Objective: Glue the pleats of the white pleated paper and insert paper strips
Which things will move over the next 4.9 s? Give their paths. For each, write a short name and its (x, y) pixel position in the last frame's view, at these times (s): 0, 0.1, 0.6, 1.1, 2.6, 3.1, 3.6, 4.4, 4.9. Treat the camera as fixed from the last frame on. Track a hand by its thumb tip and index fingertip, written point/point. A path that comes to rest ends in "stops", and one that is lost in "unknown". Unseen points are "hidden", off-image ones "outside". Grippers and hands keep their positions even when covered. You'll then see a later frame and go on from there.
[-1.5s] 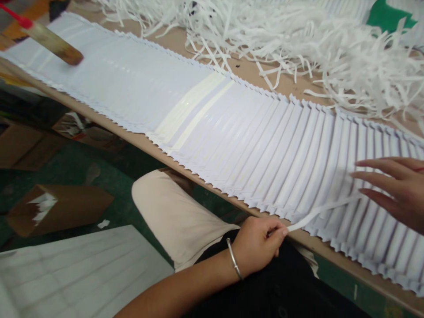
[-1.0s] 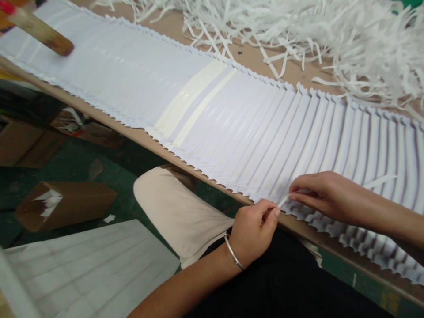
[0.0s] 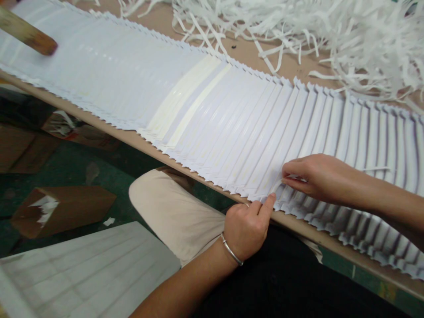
white paper strip: (296, 178) (296, 176) (295, 152) (297, 142) (293, 144) (293, 144) hidden hidden hidden
white paper strip: hidden hidden hidden hidden (321, 79) (344, 71) (359, 167) (301, 189) (287, 174)
right hand: (286, 180)/(297, 186) (286, 179)/(295, 184) (296, 145)/(300, 148) (305, 125)/(309, 126) (325, 74)/(321, 80) (333, 71)/(330, 71) (330, 191)/(328, 196) (287, 195)/(289, 199) (273, 179)/(278, 181)

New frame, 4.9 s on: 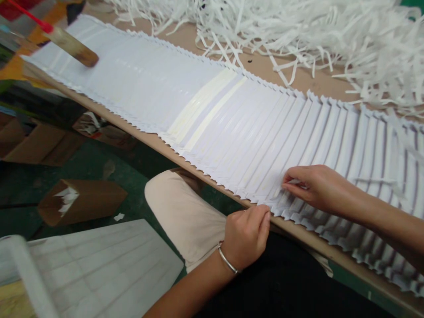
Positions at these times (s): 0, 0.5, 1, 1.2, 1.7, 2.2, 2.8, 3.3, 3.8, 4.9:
white paper strip: (298, 183) (295, 181) (301, 150) (299, 149) (297, 148) (294, 148) (298, 151) (299, 159) hidden hidden
white paper strip: hidden hidden hidden hidden hidden hidden hidden (382, 151) (337, 181) (282, 176)
left hand: (268, 215)/(271, 214) (265, 211)/(273, 196) (265, 214)/(273, 197) (264, 213)/(273, 196) (262, 213)/(273, 196) (259, 212)/(272, 196) (260, 210)/(272, 196) (262, 209)/(270, 200) (277, 207)/(276, 224) (257, 205)/(265, 191)
right hand: (283, 187)/(288, 190) (283, 184)/(288, 187) (304, 144)/(308, 146) (303, 142)/(307, 144) (305, 134)/(307, 136) (316, 106)/(319, 108) (323, 104)/(324, 105) (351, 170)/(354, 175) (283, 206)/(293, 211) (272, 179)/(276, 181)

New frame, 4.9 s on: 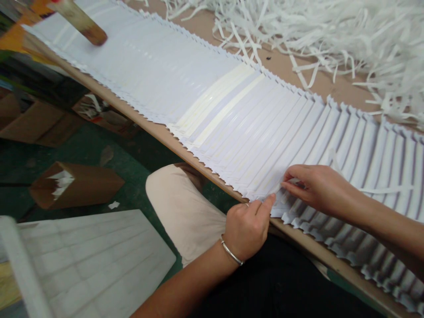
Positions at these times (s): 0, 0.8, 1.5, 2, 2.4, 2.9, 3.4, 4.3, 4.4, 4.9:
white paper strip: (297, 183) (309, 143) (302, 147) (299, 148) (300, 151) hidden hidden hidden hidden hidden
white paper strip: hidden hidden hidden hidden (369, 107) (306, 176) (289, 190) (282, 177) (282, 177) (294, 148)
left hand: (266, 209)/(275, 196) (261, 208)/(272, 194) (261, 207)/(272, 193) (259, 206)/(271, 193) (260, 207)/(272, 194) (275, 205)/(273, 184) (266, 207)/(269, 217) (255, 203)/(263, 190) (254, 203)/(263, 190) (250, 201)/(260, 189)
right hand: (283, 183)/(287, 187) (310, 137)/(313, 140) (328, 118)/(328, 121) (323, 113)/(327, 116) (352, 107)/(357, 114) (315, 176)/(323, 185) (277, 195)/(282, 200) (272, 180)/(278, 183) (272, 180)/(278, 183) (305, 136)/(309, 139)

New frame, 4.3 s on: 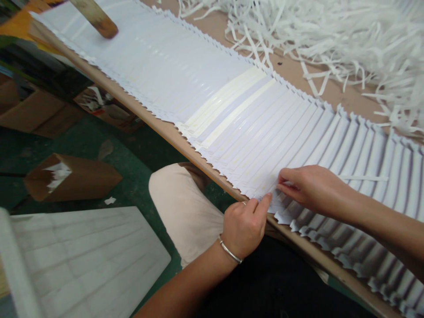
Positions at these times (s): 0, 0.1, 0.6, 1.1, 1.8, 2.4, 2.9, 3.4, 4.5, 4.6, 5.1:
white paper strip: (291, 184) (291, 184) (304, 155) (301, 150) (297, 148) (290, 150) hidden hidden hidden hidden hidden
white paper strip: hidden hidden hidden hidden hidden hidden (374, 103) (348, 186) (286, 179) (286, 178) (287, 162)
left hand: (263, 208)/(270, 195) (261, 208)/(270, 195) (257, 206)/(268, 194) (257, 205)/(268, 195) (255, 205)/(267, 195) (251, 206)/(268, 198) (232, 204)/(250, 200) (294, 215)/(306, 205) (255, 206)/(260, 201) (256, 206)/(262, 197) (253, 205)/(261, 191)
right hand: (280, 186)/(285, 189) (279, 186)/(285, 189) (315, 143)/(318, 146) (309, 144)/(312, 147) (325, 117)/(326, 121) (333, 98)/(327, 97) (374, 102)/(369, 112) (340, 202)/(340, 208) (274, 183)/(278, 185) (274, 182)/(278, 185) (291, 162)/(293, 164)

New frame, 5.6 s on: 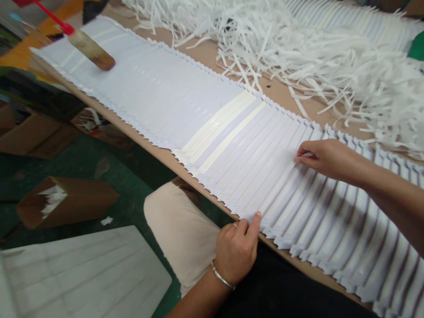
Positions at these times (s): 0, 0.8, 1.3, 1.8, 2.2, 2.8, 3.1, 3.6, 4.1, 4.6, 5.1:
white paper strip: (288, 171) (287, 167) (283, 166) (278, 166) hidden hidden hidden hidden hidden hidden hidden
white paper strip: hidden hidden hidden (317, 99) (346, 181) (312, 208) (313, 204) (270, 201) (269, 199) (282, 165) (280, 164)
left hand: (250, 229)/(260, 214) (248, 228)/(259, 214) (248, 228)/(259, 214) (245, 231)/(252, 220) (284, 225)/(291, 213) (287, 231)/(291, 240) (269, 232)/(271, 237) (246, 226)/(249, 229) (248, 225)/(254, 210) (242, 223)/(251, 210) (241, 223)/(251, 209)
right hand: (295, 160)/(298, 161) (313, 130)/(316, 133) (310, 130)/(313, 132) (316, 107)/(321, 111) (342, 184)/(344, 189) (297, 239)/(288, 235) (276, 227)/(281, 232) (261, 203)/(266, 205) (260, 200)/(264, 202) (294, 155)/(297, 157) (288, 155)/(291, 157)

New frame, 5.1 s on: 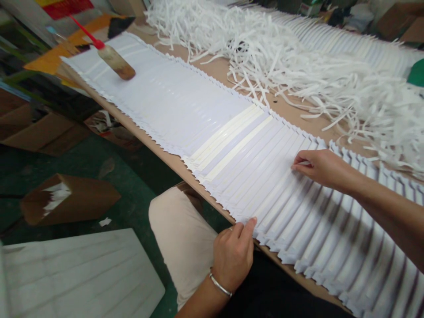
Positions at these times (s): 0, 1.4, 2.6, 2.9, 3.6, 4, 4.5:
white paper strip: (286, 177) (279, 171) hidden hidden hidden hidden hidden
white paper strip: hidden (311, 118) (313, 218) (309, 206) (269, 204) (269, 201) (280, 179)
left hand: (245, 233)/(256, 220) (243, 233)/(255, 222) (280, 233)/(281, 242) (272, 241)/(274, 251) (239, 225)/(241, 231) (243, 230)/(248, 221) (242, 229)/(249, 214)
right hand: (293, 168)/(296, 170) (312, 123)/(310, 121) unknown

